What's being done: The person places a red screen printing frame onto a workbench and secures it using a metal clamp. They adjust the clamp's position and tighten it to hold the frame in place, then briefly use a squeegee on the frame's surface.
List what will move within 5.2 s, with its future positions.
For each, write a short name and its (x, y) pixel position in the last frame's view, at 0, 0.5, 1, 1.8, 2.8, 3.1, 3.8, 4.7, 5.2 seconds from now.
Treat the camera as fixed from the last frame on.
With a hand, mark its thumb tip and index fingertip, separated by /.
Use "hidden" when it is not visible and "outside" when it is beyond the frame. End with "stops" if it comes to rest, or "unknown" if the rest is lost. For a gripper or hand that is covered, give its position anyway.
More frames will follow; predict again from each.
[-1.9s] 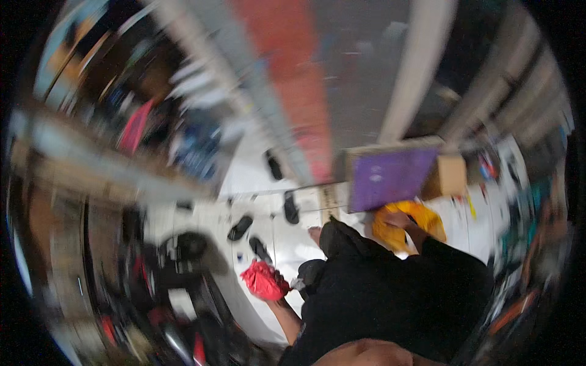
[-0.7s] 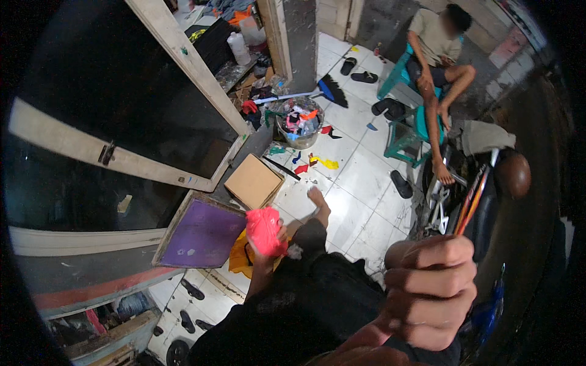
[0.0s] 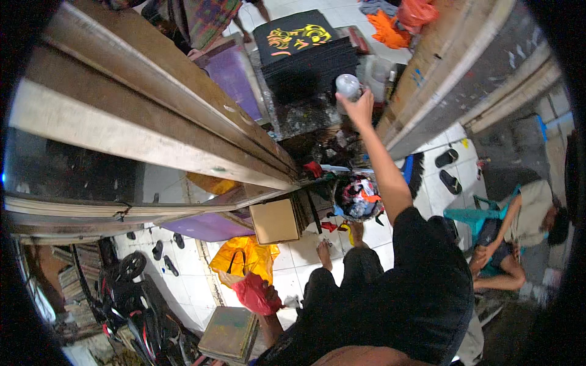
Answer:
red plastic ink bag: (255, 294) (252, 312) (189, 356) (116, 304) (85, 211) (88, 201) (87, 172) (76, 156) (73, 162)
translucent plastic bottle: (348, 91) (346, 132) (259, 275) (124, 254) (80, 198) (84, 212) stops
left hand: (241, 284)/(256, 273) (232, 301)/(245, 287) (191, 353)/(189, 340) (121, 306)/(119, 297) (87, 216)/(90, 208) (89, 208)/(92, 201) (89, 178)/(89, 176) (77, 158)/(77, 161) (85, 165)/(88, 168)
right hand: (338, 94)/(368, 86) (336, 132)/(359, 118) (256, 273)/(265, 258) (123, 257)/(121, 243) (80, 199)/(78, 193) (85, 213)/(84, 211) (86, 168)/(88, 170) (78, 157)/(79, 159) (75, 162)/(76, 165)

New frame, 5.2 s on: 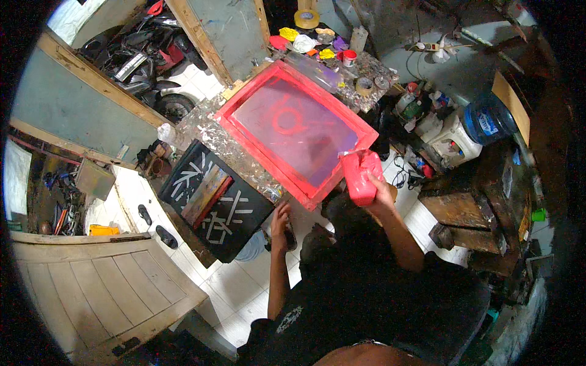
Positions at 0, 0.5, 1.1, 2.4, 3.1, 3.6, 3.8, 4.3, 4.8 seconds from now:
red plastic ink bag: (362, 177) (372, 98) (324, 48) stops
left hand: (284, 214)/(284, 203) (338, 228)/(328, 224) (357, 188)/(350, 192) (301, 200)/(300, 203) (302, 198)/(302, 202) stops
right hand: (369, 171)/(363, 163) (376, 89)/(373, 86) (323, 43)/(323, 43) (348, 120)/(350, 109) (349, 120)/(351, 108) stops

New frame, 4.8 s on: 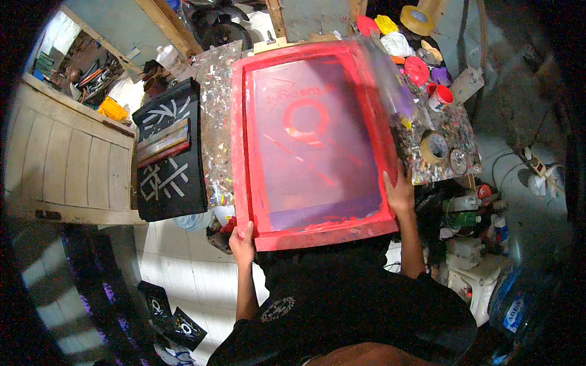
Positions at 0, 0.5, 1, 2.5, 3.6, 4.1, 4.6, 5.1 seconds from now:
left hand: (249, 223)/(249, 228) (251, 224)/(250, 228) (250, 225)/(250, 227) (248, 223)/(248, 226) (243, 205)/(248, 205) (247, 205)/(247, 208) (246, 205)/(246, 206) (247, 207)/(246, 212)

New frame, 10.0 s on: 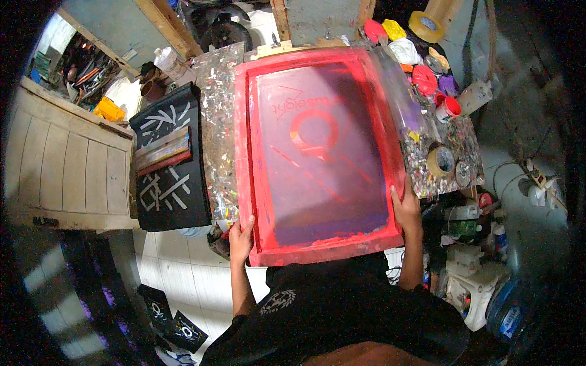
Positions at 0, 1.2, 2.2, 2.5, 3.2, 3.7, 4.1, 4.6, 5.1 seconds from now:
red screen printing frame: (319, 156) (323, 144) (320, 144) (319, 145) (317, 147) (318, 146) (319, 145) (318, 144) (319, 149)
left hand: (251, 218)/(252, 221) (327, 64)/(308, 51) (326, 62)/(308, 49) (327, 61)/(310, 46) (327, 62)/(310, 47) (327, 62)/(310, 49) (327, 63)/(309, 51) (298, 59)/(280, 44) (244, 169)/(226, 168)
right hand: (394, 188)/(410, 171) (394, 210)/(409, 202) (393, 205)/(411, 194) (327, 175)/(342, 147) (311, 112)/(321, 90) (314, 141)/(325, 115) (324, 170)/(333, 144) (323, 159)/(331, 135) (400, 211)/(416, 207)

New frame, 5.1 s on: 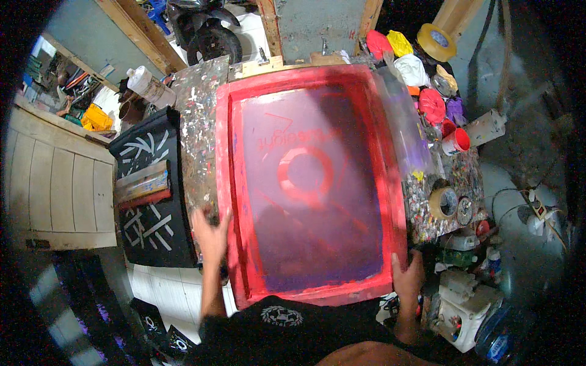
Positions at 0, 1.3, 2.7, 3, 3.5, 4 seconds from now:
red screen printing frame: (311, 186) (313, 190) (299, 171) stops
metal clamp: hidden hidden (325, 67) (306, 66) stops
left hand: (228, 212)/(209, 209) (244, 266)/(240, 268) (298, 85)/(287, 60) (300, 84)/(287, 58) (302, 76)/(294, 65) (303, 80)/(303, 68)
right hand: (395, 256)/(413, 248) (391, 249)/(406, 247) (314, 54)/(323, 59) (302, 54)/(308, 60) (299, 54)/(314, 58) (298, 57)/(314, 54)

